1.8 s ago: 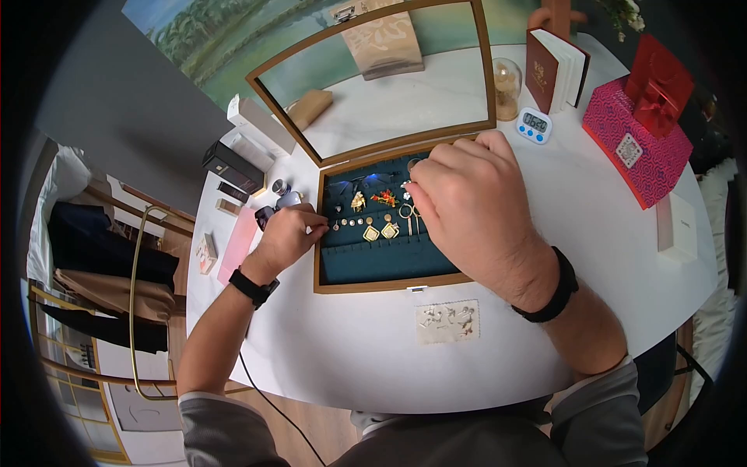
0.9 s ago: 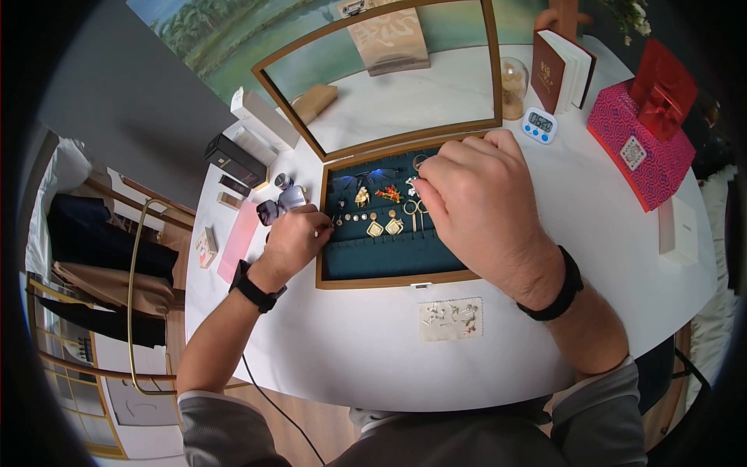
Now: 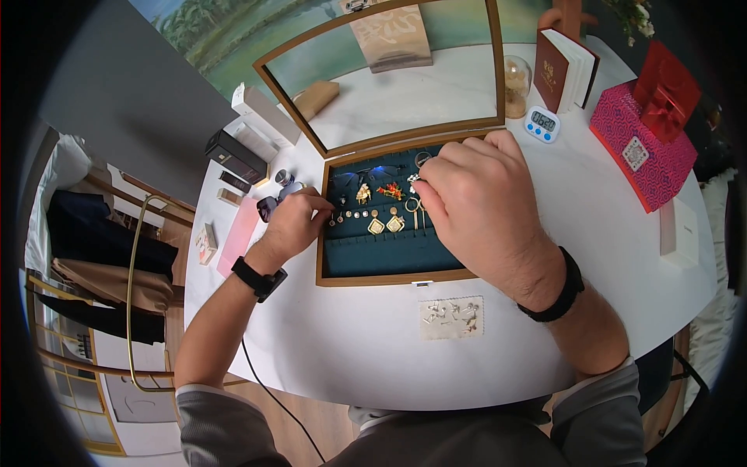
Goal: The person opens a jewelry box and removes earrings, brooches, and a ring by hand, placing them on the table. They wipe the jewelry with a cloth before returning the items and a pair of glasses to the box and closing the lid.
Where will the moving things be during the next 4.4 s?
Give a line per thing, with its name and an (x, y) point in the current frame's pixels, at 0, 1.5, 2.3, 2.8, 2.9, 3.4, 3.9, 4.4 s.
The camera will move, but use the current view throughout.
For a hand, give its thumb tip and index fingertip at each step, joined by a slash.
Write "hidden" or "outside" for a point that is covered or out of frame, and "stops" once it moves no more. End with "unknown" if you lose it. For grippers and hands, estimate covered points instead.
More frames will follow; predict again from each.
left hand: (325, 213)/(331, 210) (336, 226)/(335, 219) (328, 231)/(327, 216) (327, 229)/(329, 215) (327, 229)/(328, 215) (375, 275)/(372, 274) (418, 317)/(399, 318) (414, 297)/(397, 299)
right hand: (426, 183)/(437, 185) (427, 186)/(437, 187) (425, 188)/(435, 189) (425, 187)/(435, 188) (426, 187)/(436, 188) (470, 159)/(494, 170) (470, 295)/(494, 296) (486, 289)/(498, 288)

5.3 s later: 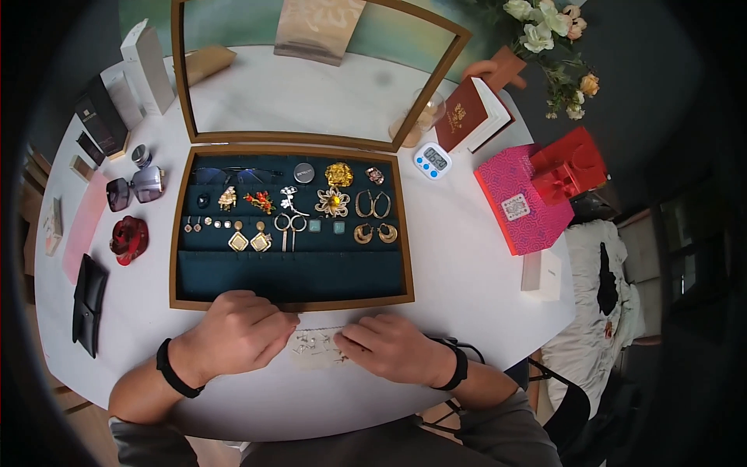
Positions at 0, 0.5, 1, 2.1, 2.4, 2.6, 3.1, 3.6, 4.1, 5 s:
pearl stud earring: hidden hidden hidden hidden hidden hidden (384, 270) (387, 277) (390, 272) (397, 248)
pearl stud earring: hidden hidden hidden hidden hidden hidden hidden (375, 264) (375, 259) (362, 251)
left hand: (289, 327)/(289, 326) (286, 325)/(287, 325) (286, 326)/(289, 323) (381, 288)/(377, 283) (374, 289)/(373, 294) (368, 294)/(372, 298) (365, 284)/(375, 289) (366, 279)/(366, 277) (366, 273)/(367, 274) (347, 264)/(345, 261)
right hand: (354, 350)/(342, 336) (358, 347)/(348, 334) (363, 344)/(360, 337) (393, 294)/(397, 281) (392, 295)/(394, 285) (398, 302)/(395, 293) (394, 292)/(392, 285) (393, 280)/(393, 218) (395, 271)/(400, 239) (411, 246)/(406, 250)

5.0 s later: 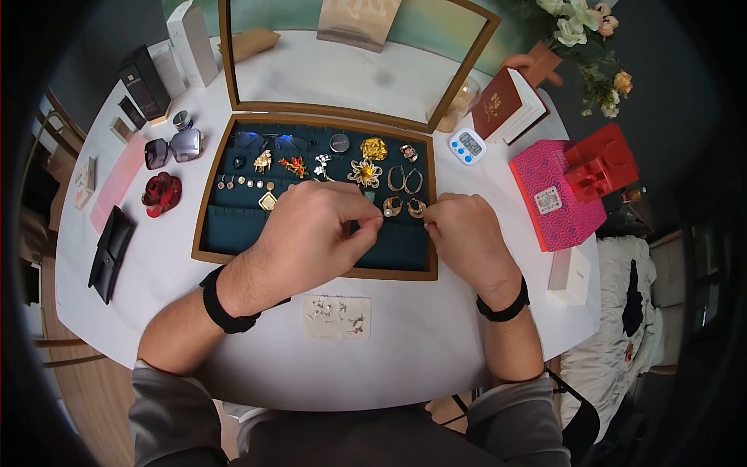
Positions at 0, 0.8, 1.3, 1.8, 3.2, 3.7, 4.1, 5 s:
pearl stud earring: (388, 212) (388, 216) (388, 217) (388, 217) (413, 231) stops
left hand: (372, 224)/(370, 221) (370, 230)/(368, 226) (371, 228)/(368, 227) (371, 229)/(368, 227) (354, 273)/(346, 270) (351, 271)/(345, 270) (354, 274)/(350, 271) (348, 320)/(346, 320)
right hand: (439, 223)/(434, 226) (437, 229)/(432, 234) (435, 230)/(430, 236) (440, 223)/(435, 217) (424, 231)/(421, 232) (428, 232)/(421, 237) (430, 226)/(424, 230) (419, 224)/(421, 223)

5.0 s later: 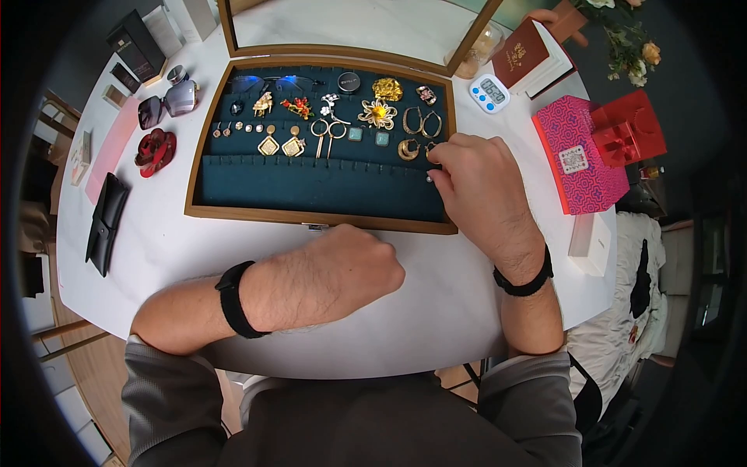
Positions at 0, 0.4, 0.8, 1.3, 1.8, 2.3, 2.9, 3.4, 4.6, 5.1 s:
gold star stud earring: hidden hidden hidden (401, 168) (407, 167) (408, 161) (410, 169) (414, 170) (424, 168) (415, 176)
left hand: (357, 278)/(355, 278) (358, 274)/(356, 270) (365, 198)/(372, 191) (385, 182)/(392, 170) (393, 173)/(393, 161) (393, 168)/(396, 159) (389, 178)/(393, 172) (388, 179)/(395, 173) (370, 156)/(375, 147) (369, 154)/(373, 145)
right hand: (440, 169)/(441, 168) (440, 167)/(444, 168) (429, 172)/(433, 169) (412, 177)/(414, 156) (411, 178)/(415, 162) (415, 169)/(425, 161) (418, 176)/(419, 159) (420, 182)/(427, 168) (430, 169)/(432, 166) (421, 178)/(424, 176)

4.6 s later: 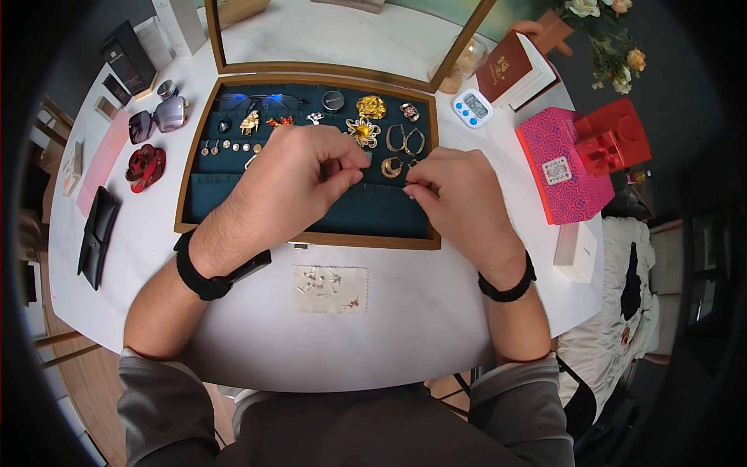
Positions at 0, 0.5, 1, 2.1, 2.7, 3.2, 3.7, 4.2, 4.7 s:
gold star stud earring: hidden hidden hidden hidden (375, 177) (377, 184) (381, 191) (390, 185) (390, 194)
left hand: (353, 177)/(358, 167) (352, 175)/(356, 166) (353, 178)/(357, 169) (357, 182)/(362, 172) (360, 181)/(373, 164) (365, 188)/(384, 161) (372, 188)/(382, 155) (364, 190)/(377, 162) (342, 240)/(338, 233)
right hand: (412, 187)/(414, 185) (404, 196)/(407, 194) (410, 195)/(408, 191) (413, 188)/(409, 188) (394, 188)/(394, 182) (390, 189)/(391, 183) (390, 197)/(392, 189) (400, 191)/(405, 185) (396, 195)/(400, 192)

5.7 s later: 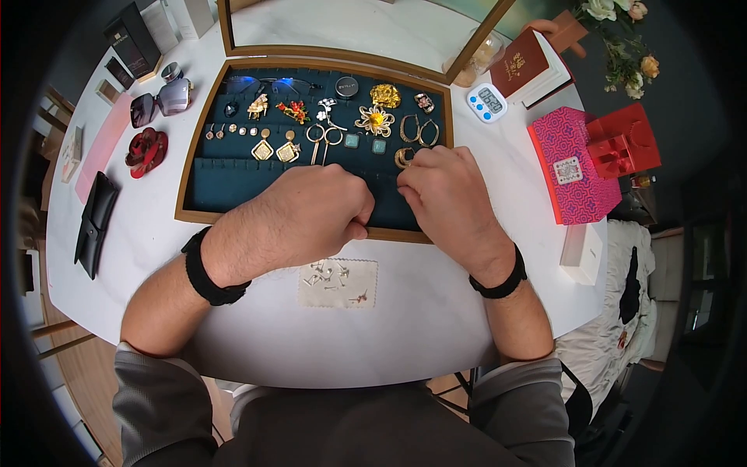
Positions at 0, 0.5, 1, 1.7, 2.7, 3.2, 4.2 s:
small rose-gold flower earring: (361, 298) (361, 298) (361, 298) (361, 298) (350, 276) (403, 123) (427, 124)
right hand: (409, 187)/(407, 191) (408, 188)/(408, 184) (498, 148)/(509, 148) (465, 214)/(476, 224) (467, 218)/(474, 220) (417, 132)/(426, 64) (450, 127)/(458, 112)

